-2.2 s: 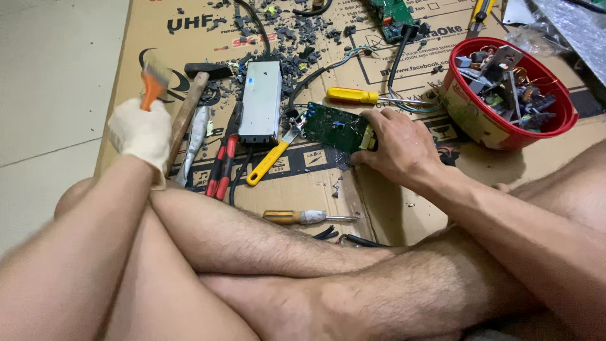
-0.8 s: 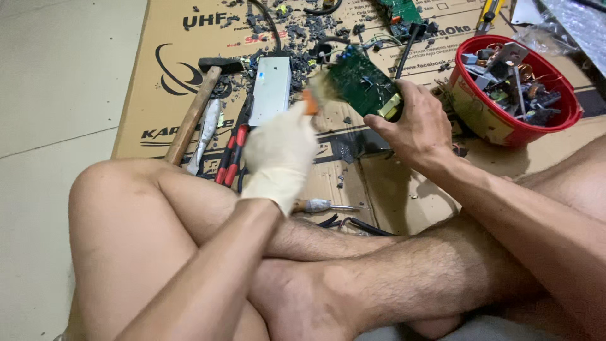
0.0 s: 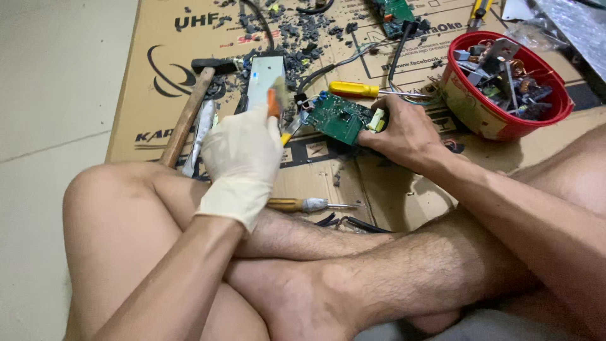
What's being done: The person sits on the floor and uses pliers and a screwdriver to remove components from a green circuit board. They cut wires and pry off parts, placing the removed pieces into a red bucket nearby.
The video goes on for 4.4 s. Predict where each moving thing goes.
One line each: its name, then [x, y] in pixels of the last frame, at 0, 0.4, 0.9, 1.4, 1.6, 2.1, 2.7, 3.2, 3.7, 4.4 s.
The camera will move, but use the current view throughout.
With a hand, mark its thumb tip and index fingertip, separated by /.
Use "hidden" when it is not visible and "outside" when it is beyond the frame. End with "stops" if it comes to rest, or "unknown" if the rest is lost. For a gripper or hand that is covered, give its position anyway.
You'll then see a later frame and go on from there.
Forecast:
green circuit board: [365, 121] [364, 129] [364, 127] [375, 148] [366, 147] [366, 147] [367, 156] [365, 151] stops
orange-handled paintbrush: [274, 102] [275, 95] [236, 113] stops
screwdriver with taped amber handle: [307, 205] [307, 205] [307, 205] [313, 195] [305, 170] hidden hidden hidden hidden hidden
left hand: [272, 125]/[268, 126] [268, 128]/[267, 112] [310, 181]/[299, 170] [308, 203]/[305, 199] [305, 183]/[296, 181] [332, 182]/[326, 177] [333, 180]/[331, 178] [329, 172]/[331, 169] [319, 161]/[320, 160] [331, 182]/[324, 181]
right hand: [355, 140]/[378, 114] [365, 132]/[373, 111] [365, 152]/[378, 118] [394, 160]/[385, 125] [366, 163]/[369, 131] [357, 172]/[365, 135] [362, 155]/[363, 137] [356, 169]/[373, 138] stops

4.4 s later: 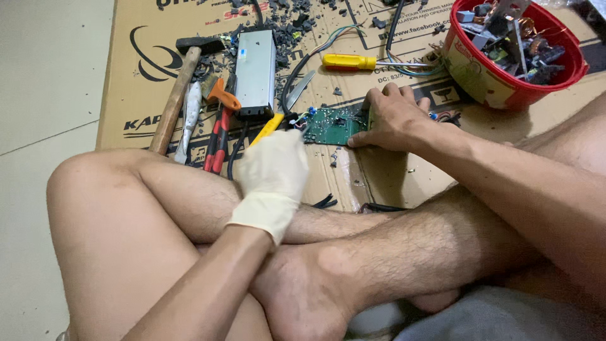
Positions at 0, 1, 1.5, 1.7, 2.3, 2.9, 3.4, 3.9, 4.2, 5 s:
screwdriver with taped amber handle: hidden [300, 145] [301, 143] hidden hidden hidden hidden [298, 136] [292, 134] [276, 130]
left hand: [323, 160]/[317, 160] [298, 162]/[301, 159] [296, 159]/[297, 159] [303, 152]/[306, 147] [298, 163]/[303, 166] [300, 156]/[302, 156] [300, 168]/[298, 152] [297, 155]/[294, 152] [297, 150]/[300, 152] [271, 136]/[276, 134]
right hand: [350, 148]/[366, 114] [349, 144]/[368, 112] [346, 148]/[366, 112] [346, 147]/[366, 113] [348, 145]/[366, 111] [348, 145]/[367, 111] [350, 145]/[368, 112] [348, 146]/[366, 111] [348, 147]/[367, 112] [342, 149]/[352, 117]

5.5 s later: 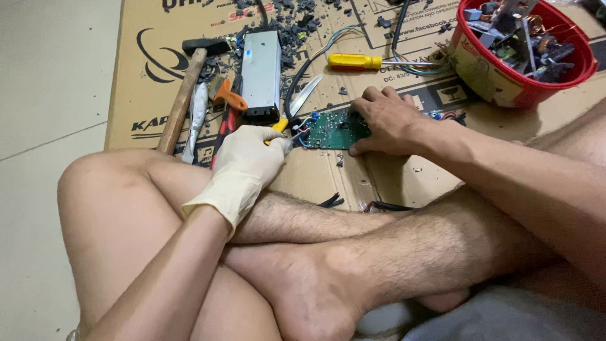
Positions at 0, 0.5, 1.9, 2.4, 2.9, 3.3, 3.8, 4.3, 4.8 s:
green circuit board: [353, 131] [352, 129] [331, 128] [331, 128] [332, 127] [330, 126] [328, 145] [362, 137] [369, 130]
screwdriver with taped amber handle: [283, 145] [282, 142] [290, 153] [292, 141] [299, 146] [298, 142] [302, 137] [305, 132] hidden
left hand: [280, 146]/[287, 142] [284, 146]/[287, 142] [293, 153]/[297, 147] [292, 147]/[299, 146] [295, 151]/[300, 148] [294, 139]/[301, 140] [297, 136]/[308, 138] [303, 139]/[307, 143] [304, 147]/[306, 146]
right hand: [352, 155]/[355, 115] [342, 157]/[353, 114] [318, 145]/[331, 122] [317, 146]/[332, 122] [319, 148]/[333, 122] [320, 140]/[331, 123] [326, 133]/[332, 124] [355, 124]/[354, 105] [390, 144]/[396, 110]

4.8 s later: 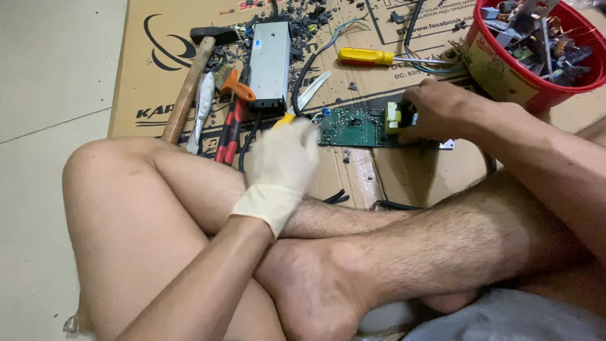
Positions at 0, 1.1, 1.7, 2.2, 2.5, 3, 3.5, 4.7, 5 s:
green circuit board: [379, 127] [370, 109] [373, 114] [373, 111] [372, 113] [361, 116] [361, 122] [364, 99] [362, 101]
screwdriver with taped amber handle: hidden [303, 131] [303, 131] [303, 131] [303, 131] [315, 135] [307, 134] [323, 130] [324, 132]
yellow-handled knife: [291, 114] [291, 114] [291, 114] [291, 114] [291, 114] [301, 99] [294, 115] stops
left hand: [314, 141]/[316, 139] [355, 204]/[341, 200] [339, 161]/[334, 159] [332, 125]/[332, 128] [280, 133]/[269, 131] [318, 132]/[298, 137] [325, 142]/[309, 141] [339, 139]/[327, 143] [339, 140]/[327, 147]
right hand: [400, 142]/[407, 107] [387, 108]/[390, 96] [403, 140]/[409, 98] [411, 143]/[421, 108] [411, 139]/[421, 108] [397, 141]/[412, 115] [391, 144]/[409, 122] [403, 100]/[409, 114] [390, 135]/[403, 114]

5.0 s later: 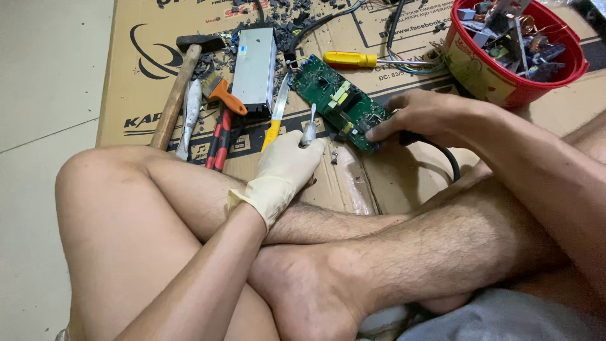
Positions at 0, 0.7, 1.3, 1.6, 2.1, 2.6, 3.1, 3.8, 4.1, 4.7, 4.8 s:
green circuit board: [345, 104] [340, 104] [339, 92] [353, 78] [355, 80] [364, 76] [382, 70] stops
screwdriver with taped amber handle: [309, 135] [315, 144] [313, 142] [296, 137] [303, 130] stops
red and black pliers: [220, 134] [220, 134] [220, 134] [220, 134] [233, 136] [224, 116] [321, 110] [343, 131] [345, 135] [377, 149] [385, 147]
left hand: [324, 143]/[313, 151] [330, 158]/[318, 160] [321, 157]/[315, 155] [287, 125]/[268, 129] [254, 150]/[207, 135] [226, 134]/[233, 124] [307, 143]/[306, 119] [325, 157]/[322, 146] [354, 177]/[316, 136] [344, 184]/[339, 195] [363, 180]/[355, 187]
right hand: [373, 136]/[386, 116] [351, 84]/[359, 113] [351, 58]/[332, 104] [366, 55]/[340, 89] [371, 62]/[336, 91] [376, 54]/[339, 77] [393, 53]/[344, 62] [390, 60]/[348, 72] [389, 58]/[357, 74] [391, 53]/[359, 80] [389, 55]/[352, 79]

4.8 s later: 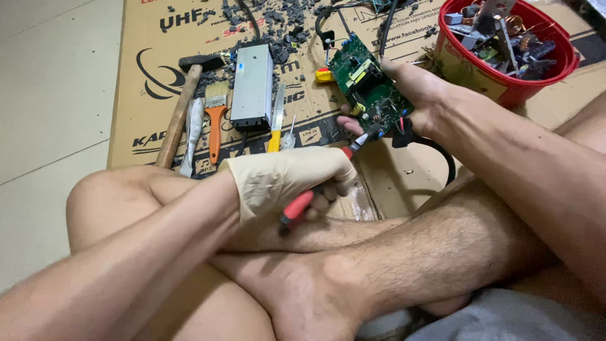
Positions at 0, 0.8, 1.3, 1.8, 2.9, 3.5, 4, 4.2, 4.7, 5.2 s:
red and black pliers: [341, 159] [340, 163] [329, 154] [335, 140] [335, 176] [335, 174] [305, 119] [305, 132] [315, 132] [329, 132]
left hand: [351, 187]/[343, 194] [351, 186]/[339, 188] [325, 177]/[322, 193] [330, 175]/[322, 171] [367, 175]/[342, 177] [364, 178]/[350, 186] [299, 144]/[287, 129] [296, 159]/[289, 130] [316, 163]/[302, 122] [314, 158]/[315, 121]
right hand: [376, 65]/[342, 90] [379, 68]/[342, 82] [385, 62]/[343, 86] [385, 60]/[338, 78] [391, 51]/[347, 79] [379, 50]/[338, 72] [388, 67]/[353, 75] [378, 71]/[341, 80] [379, 71]/[343, 81] [375, 77]/[360, 84]

